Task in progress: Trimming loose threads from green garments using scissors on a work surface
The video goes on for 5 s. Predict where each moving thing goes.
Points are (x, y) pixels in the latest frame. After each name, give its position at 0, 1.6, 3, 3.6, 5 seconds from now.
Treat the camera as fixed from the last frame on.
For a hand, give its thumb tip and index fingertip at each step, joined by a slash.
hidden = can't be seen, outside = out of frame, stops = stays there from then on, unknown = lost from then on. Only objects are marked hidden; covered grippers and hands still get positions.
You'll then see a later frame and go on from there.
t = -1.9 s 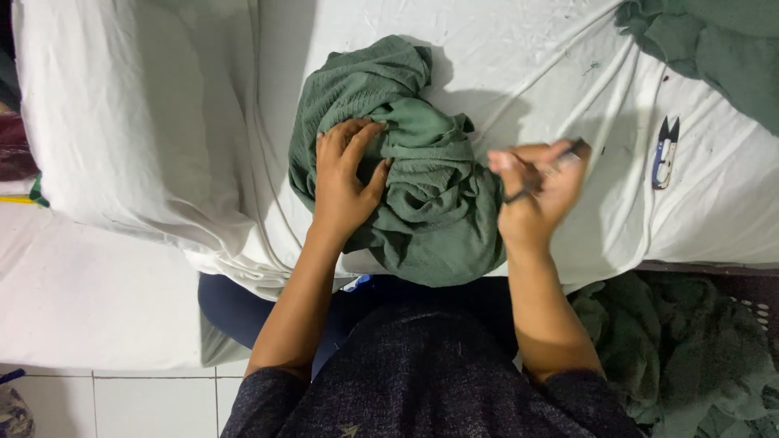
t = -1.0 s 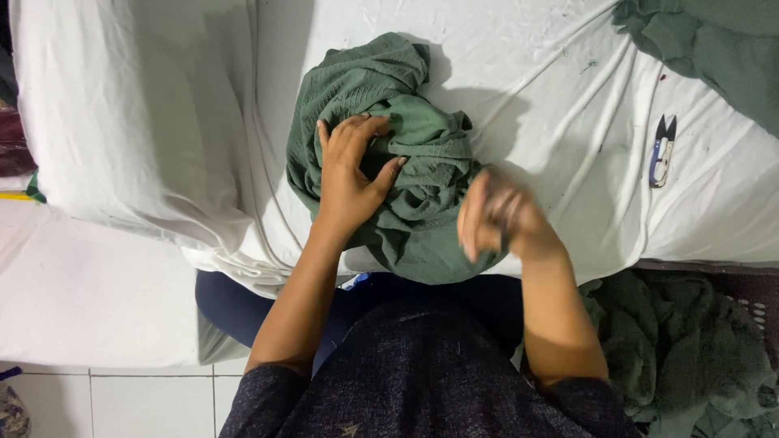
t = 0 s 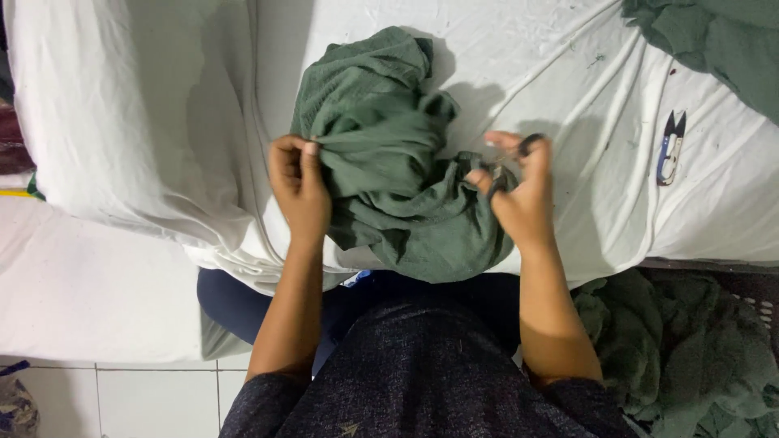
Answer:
black-handled scissors: (505, 163) (689, 135) (487, 193) (567, 184) (423, 128)
green crinkled garment: (392, 158) (403, 54) (362, 113) (339, 114) (385, 112)
left hand: (310, 143)/(310, 145) outside (231, 68)/(205, 60) outside (346, 140)/(341, 111)
right hand: (464, 171)/(502, 144) (603, 93)/(693, 81) (448, 207)/(483, 187) (527, 179)/(558, 174) (421, 136)/(432, 117)

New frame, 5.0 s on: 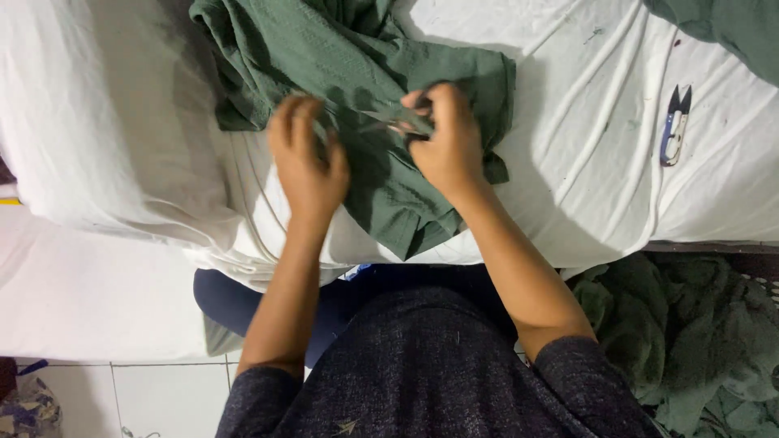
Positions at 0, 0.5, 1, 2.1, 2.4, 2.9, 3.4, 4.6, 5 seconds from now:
black-handled scissors: (408, 118) (571, 115) (600, 176) (558, 127) (502, 165) (504, 199) (455, 266) (483, 22) outside
green crinkled garment: (365, 103) (354, 98) (347, 87) (347, 87) (347, 87) (347, 87) (338, 94) (334, 87) (310, 27)
left hand: (327, 134)/(319, 105) (242, 67)/(239, 61) (471, 265)/(469, 244) (401, 163)/(413, 145) (435, 260)/(438, 236) (433, 310)/(418, 296) (376, 158)/(337, 94) (284, 18)/outside (317, 37)/outside
right hand: (407, 126)/(416, 106) (542, 94)/(568, 96) (562, 169)/(591, 158) (533, 132)/(564, 111) (497, 171)/(514, 148) (484, 202)/(497, 194) (441, 272)/(450, 253) (467, 25)/(492, 10) outside

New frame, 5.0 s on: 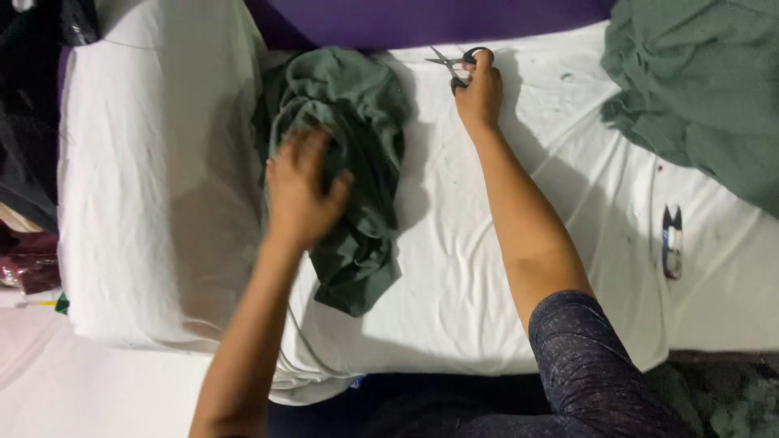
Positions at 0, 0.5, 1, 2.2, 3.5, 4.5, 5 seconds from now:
black-handled scissors: (459, 66) (442, 176) (468, 97) (460, 75) (421, 391) (465, 265) (460, 300)
left hand: (345, 178)/(325, 130) (395, 186)/(385, 140) (459, 340)/(458, 336) (398, 279)/(396, 293) (415, 313)/(416, 297) (341, 271)/(346, 277) (334, 250)/(275, 230)
right hand: (457, 85)/(472, 60) (456, 186)/(446, 169) (455, 108)/(475, 95) (470, 93)/(473, 71) (446, 388)/(413, 367) (458, 270)/(461, 261) (449, 330)/(449, 308)

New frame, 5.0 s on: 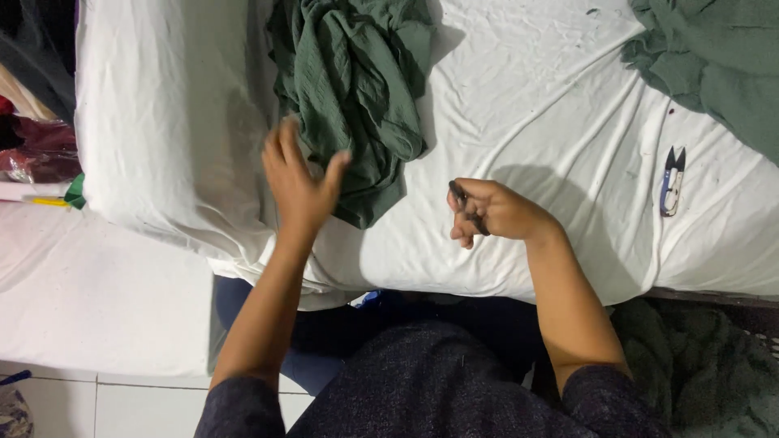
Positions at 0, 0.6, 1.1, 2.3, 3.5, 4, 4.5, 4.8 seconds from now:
black-handled scissors: (466, 208) (479, 154) (485, 232) (640, 327) (563, 343) (546, 334) (616, 197) (571, 232)
green crinkled garment: (353, 97) (399, 162) (407, 239) hidden hidden hidden hidden hidden
green crinkled garment: hidden hidden hidden hidden (637, 291) (492, 262) (450, 176) (447, 171)
left hand: (349, 150)/(293, 120) (382, 174)/(317, 118) (394, 252)/(420, 229) (453, 225)/(468, 222) (598, 306)/(623, 252) (545, 179)/(530, 149) (355, 86)/(363, 113) (394, 195)/(375, 158)
right hand: (453, 236)/(455, 216) (433, 163)/(468, 143) (449, 260)/(484, 208) (606, 309)/(659, 315) (551, 321)/(566, 310) (523, 326)/(556, 323) (580, 188)/(633, 179) (527, 228)/(589, 201)

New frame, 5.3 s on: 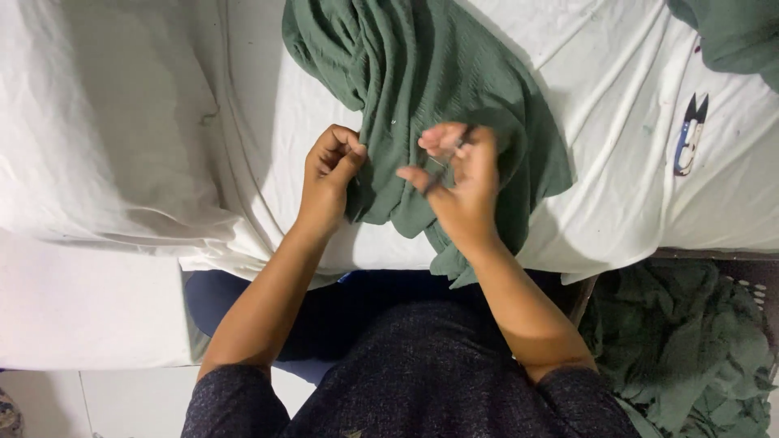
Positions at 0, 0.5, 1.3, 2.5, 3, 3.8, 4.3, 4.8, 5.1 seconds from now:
black-handled scissors: (448, 161) (433, 134) (431, 216) (500, 212) outside (468, 205) (608, 125) (483, 132) (571, 102)
green crinkled garment: (432, 122) (417, 117) (434, 126) (416, 127) (469, 171) (412, 77) (409, 111) (395, 134) (419, 128)
left hand: (363, 149)/(360, 152) (371, 139)/(376, 125) (354, 137)/(372, 122) (331, 187)/(290, 135) (245, 162)/(256, 176) (352, 145)/(357, 83) (342, 190)/(348, 187) (381, 200)/(366, 165) (281, 114)/(280, 113)
right hand: (397, 167)/(451, 147) (419, 130)/(443, 122) (399, 233)/(413, 209) (505, 218)/(518, 203) (724, 156)/outside (459, 215)/(485, 195) (581, 137)/(624, 114) (467, 146)/(502, 130) (542, 102)/(593, 85)

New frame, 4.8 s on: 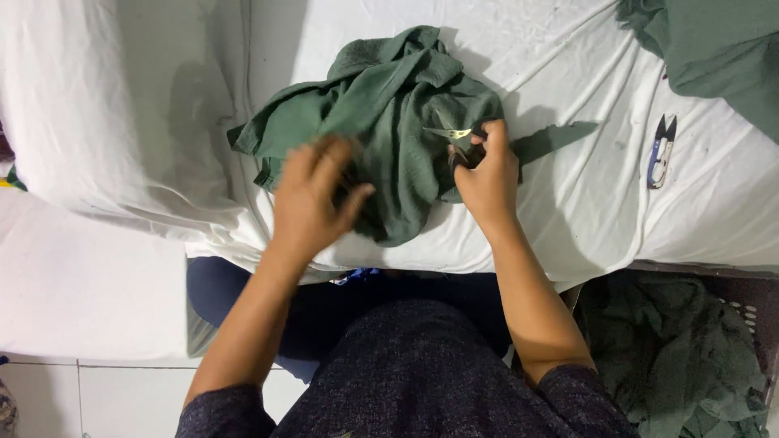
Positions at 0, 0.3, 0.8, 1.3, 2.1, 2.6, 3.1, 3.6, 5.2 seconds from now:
black-handled scissors: (464, 137) (537, 111) (550, 110) (502, 183) (532, 183) (484, 222) (569, 181) (555, 144) (571, 124)
green crinkled garment: (383, 134) (402, 127) (425, 135) (442, 140) (455, 145) (454, 158) (453, 164) (452, 149) (422, 90)
left hand: (369, 190)/(355, 157) (285, 109)/(284, 107) (337, 141)/(328, 144) (389, 160)/(397, 108) (358, 124)/(372, 117) (371, 138)/(382, 121) (333, 111)/(351, 112) (348, 156)/(364, 112) (271, 141)/(269, 117)
right hand: (450, 150)/(480, 135) (514, 111)/(554, 95) (519, 96)/(556, 102) (453, 185)/(481, 174) (499, 179)/(535, 171) (464, 213)/(504, 207) (537, 172)/(556, 179) (539, 143)/(574, 147) (609, 82)/(604, 69)

